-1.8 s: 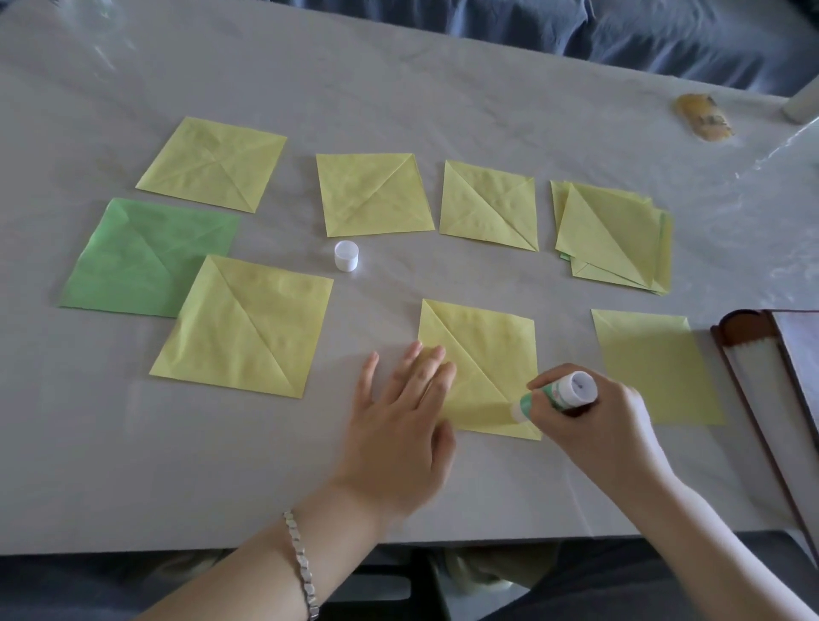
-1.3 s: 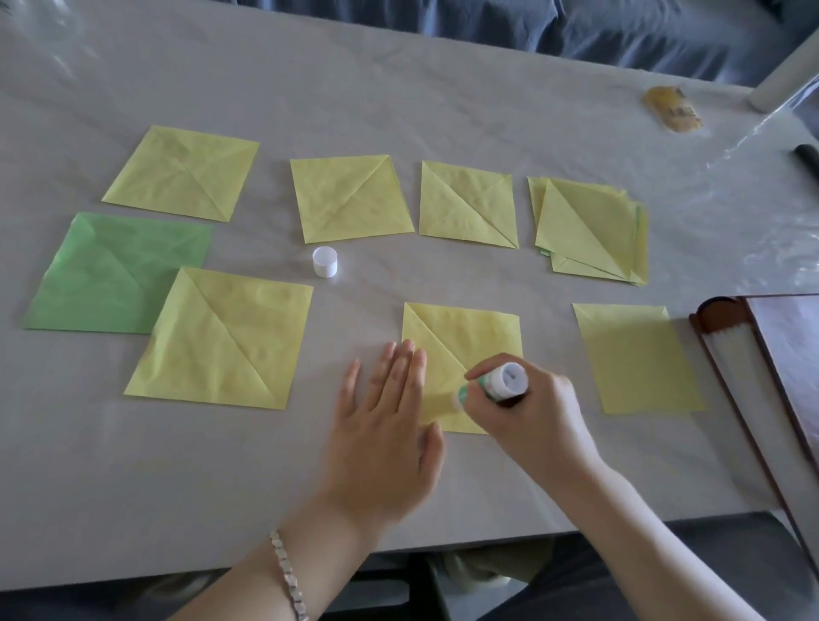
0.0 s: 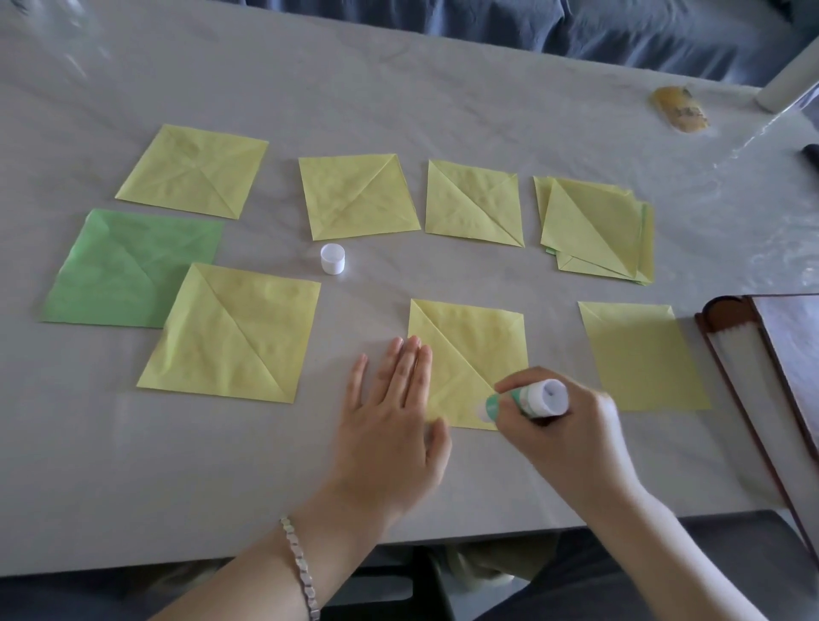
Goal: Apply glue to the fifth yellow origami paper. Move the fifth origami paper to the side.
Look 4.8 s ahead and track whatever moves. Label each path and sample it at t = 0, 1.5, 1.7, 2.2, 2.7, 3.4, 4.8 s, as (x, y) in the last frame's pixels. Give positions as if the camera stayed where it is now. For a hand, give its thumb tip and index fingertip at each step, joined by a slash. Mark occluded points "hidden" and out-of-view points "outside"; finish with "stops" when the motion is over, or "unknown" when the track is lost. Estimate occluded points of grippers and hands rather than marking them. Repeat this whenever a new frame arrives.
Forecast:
white and green glue stick: (526, 402) (536, 403) (557, 389) (625, 336) (657, 371) (678, 290) (776, 236)
yellow origami paper: (468, 364) (468, 364) (468, 364) (471, 373) (462, 378) (519, 357) (583, 379)
yellow origami paper: (642, 355) (642, 355) (642, 355) (642, 355) (629, 355) (619, 362) (659, 327)
left hand: (434, 419)/(416, 356) (435, 420)/(416, 360) (435, 421)/(416, 362) (477, 296)/(483, 279) (494, 305)/(483, 303) (548, 284)/(542, 284) (639, 290)/(619, 270)
right hand: (497, 406)/(494, 402) (512, 407)/(508, 409) (528, 392)/(529, 393) (579, 356)/(591, 323) (606, 397)/(626, 357) (633, 340)/(648, 291) (669, 306)/(769, 224)

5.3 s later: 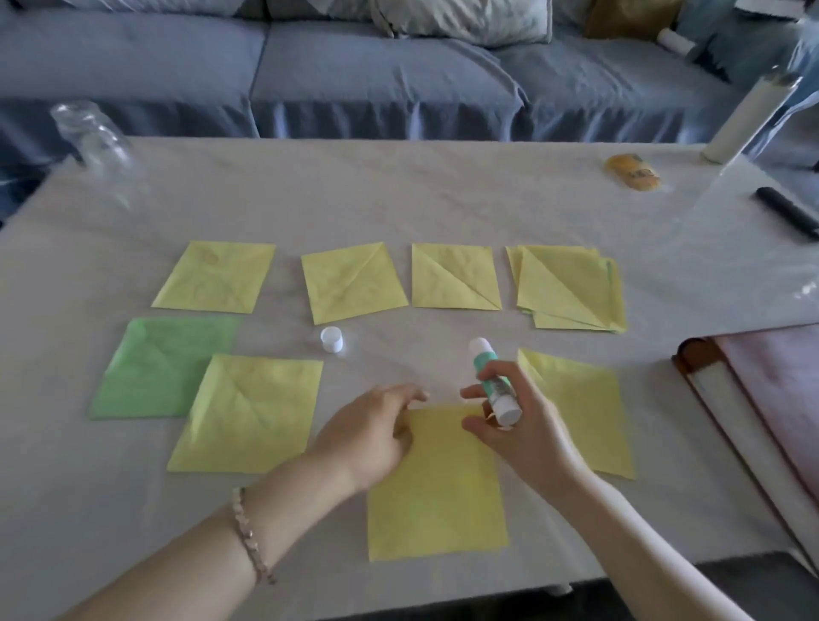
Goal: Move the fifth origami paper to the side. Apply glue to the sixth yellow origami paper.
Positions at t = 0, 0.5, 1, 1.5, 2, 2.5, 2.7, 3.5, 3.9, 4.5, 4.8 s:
white and green glue stick: (494, 380) (504, 382) (492, 394) (462, 390) (400, 399) (406, 401) (448, 398) (408, 402) (451, 396) (487, 403) (411, 436)
left hand: (406, 421)/(428, 390) (414, 499)/(405, 439) (429, 508)/(413, 460) (419, 529)/(405, 449) (387, 493)/(368, 462) (387, 490)/(366, 465) (387, 488)/(365, 467) (387, 493)/(367, 464) (386, 492)/(365, 465) (376, 485)/(366, 467) (377, 486)/(362, 470)
right hand: (461, 424)/(473, 386) (468, 391)/(479, 377) (461, 390)/(465, 385) (444, 371)/(444, 398) (373, 397)/(388, 406) (380, 403)/(399, 409) (421, 402)/(440, 412) (379, 406)/(390, 413) (423, 398)/(434, 408) (458, 404)/(462, 404) (388, 444)/(401, 444)

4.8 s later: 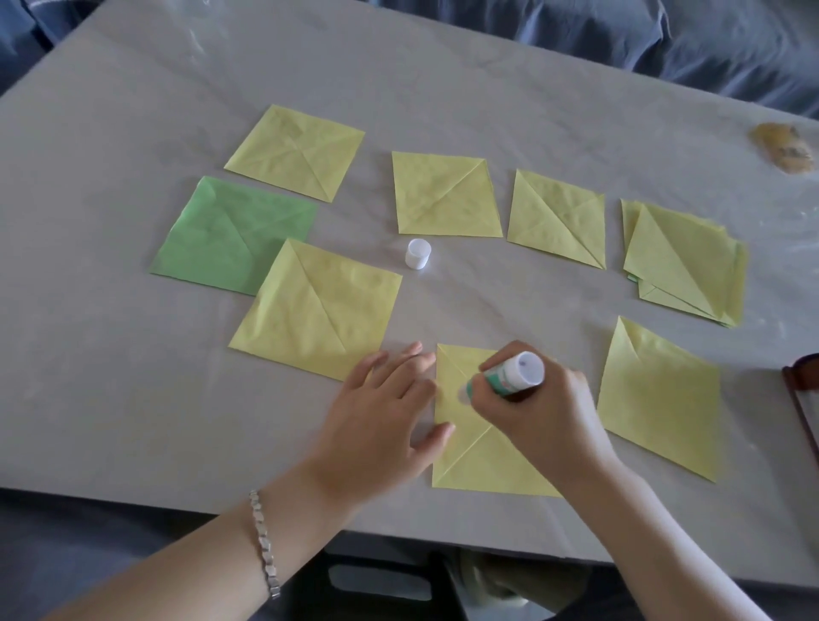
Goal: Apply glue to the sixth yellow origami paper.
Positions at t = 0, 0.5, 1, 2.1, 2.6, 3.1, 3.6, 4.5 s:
white and green glue stick: (503, 379) (477, 329) (480, 359) (496, 372) (499, 334) (510, 353) (523, 398) (545, 402)
left hand: (446, 419)/(427, 399) (449, 419)/(425, 400) (444, 431)/(437, 420) (452, 413)/(447, 373) (465, 417)/(443, 320) (468, 417)/(445, 319) (466, 415)/(445, 318) (502, 402)/(475, 313)
right hand: (474, 380)/(490, 384) (447, 333)/(464, 337) (448, 364)/(463, 363) (465, 384)/(477, 380) (468, 341)/(480, 342) (477, 365)/(490, 363) (490, 407)/(502, 406) (513, 410)/(529, 408)

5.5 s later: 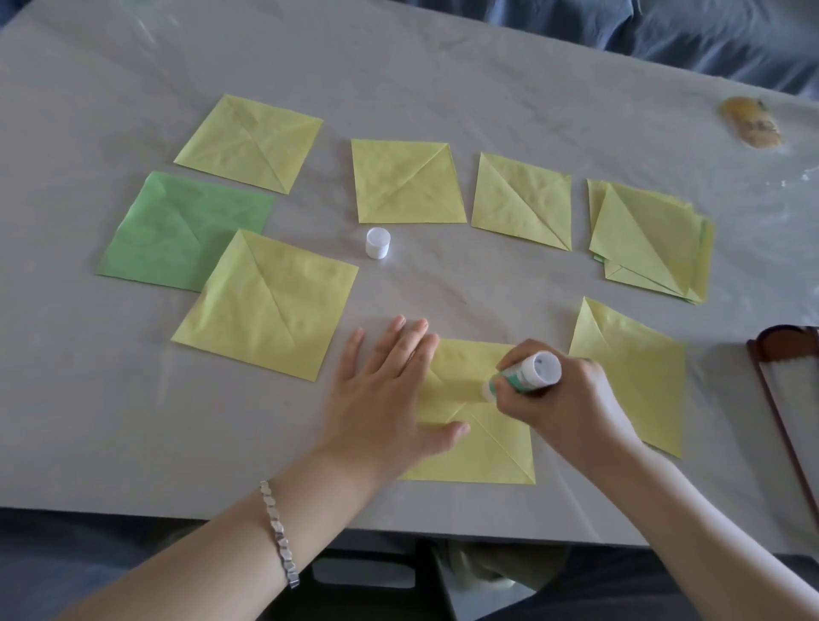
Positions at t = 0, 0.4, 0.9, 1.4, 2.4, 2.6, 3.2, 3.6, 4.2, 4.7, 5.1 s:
white and green glue stick: (523, 376) (530, 364) (583, 349) (542, 407) (555, 393) (553, 354) (562, 443) (554, 420) (536, 393) (534, 446) (557, 375)
left hand: (469, 423)/(437, 320) (472, 412)/(435, 318) (470, 407)/(439, 315) (502, 426)/(476, 325) (507, 429)/(476, 325) (504, 428)/(475, 326) (515, 447)/(478, 322) (500, 451)/(475, 324) (495, 460)/(473, 326) (459, 462)/(410, 365) (453, 464)/(410, 356)
right hand: (491, 388)/(504, 384) (499, 375)/(511, 373) (547, 349)/(556, 350) (507, 416)/(519, 413) (522, 397)/(534, 397) (521, 358)/(531, 360) (527, 450)/(539, 444) (517, 427)/(530, 425) (500, 404)/(515, 401) (496, 455)/(510, 448) (519, 380)/(527, 381)

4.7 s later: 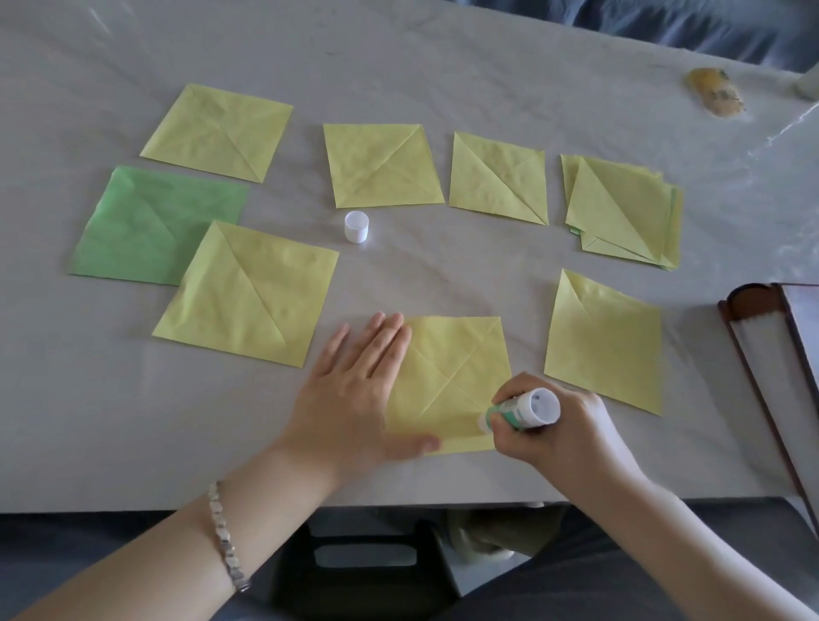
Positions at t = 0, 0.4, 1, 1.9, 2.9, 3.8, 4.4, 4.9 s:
white and green glue stick: (521, 412) (538, 342) (582, 335) (589, 323) (474, 263) (489, 280) (492, 268) (509, 302)
yellow origami paper: (447, 383) (447, 383) (451, 385) (437, 332) stops
left hand: (449, 434)/(397, 346) (444, 436)/(396, 337) (432, 303)/(447, 292) (394, 313)/(376, 302) (469, 371)/(418, 250) (467, 371)/(441, 261) (467, 373)/(435, 259) (467, 373)/(436, 257)
right hand: (485, 425)/(497, 415) (502, 349)/(510, 350) (558, 324)/(558, 328) (573, 308)/(567, 315) (446, 276)/(456, 275) (462, 292)/(473, 289) (466, 282)/(475, 276) (480, 317)/(490, 309)

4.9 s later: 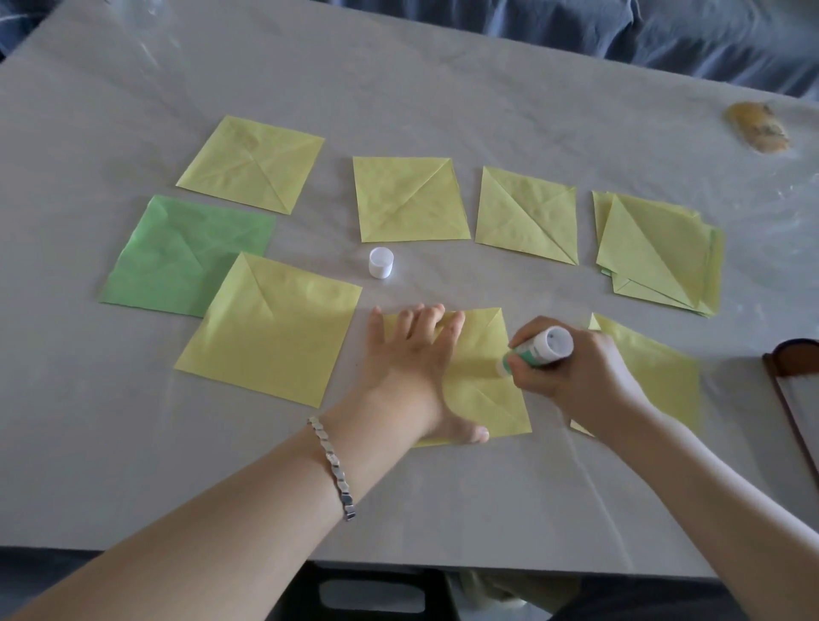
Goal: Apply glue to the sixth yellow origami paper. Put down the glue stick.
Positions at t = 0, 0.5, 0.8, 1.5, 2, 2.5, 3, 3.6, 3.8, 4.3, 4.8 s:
white and green glue stick: (536, 351) (554, 393) (582, 388) (503, 395) (473, 360) (547, 400) (565, 383) (514, 416) (555, 417) (528, 400) (608, 275)
left hand: (487, 421)/(460, 297) (488, 421)/(460, 296) (494, 431)/(455, 290) (455, 426)/(403, 300) (457, 425)/(404, 303) (455, 427)/(414, 304) (456, 430)/(414, 306) (459, 432)/(410, 305) (456, 430)/(411, 305) (455, 427)/(409, 304) (457, 429)/(432, 303)
right hand: (504, 364)/(515, 358) (521, 405)/(528, 399) (544, 392)/(552, 390) (471, 406)/(483, 401) (443, 373)/(454, 368) (516, 404)/(526, 406) (528, 393)/(540, 394) (483, 427)/(499, 424) (522, 424)/(536, 428) (499, 405)/(510, 407) (565, 292)/(566, 257)

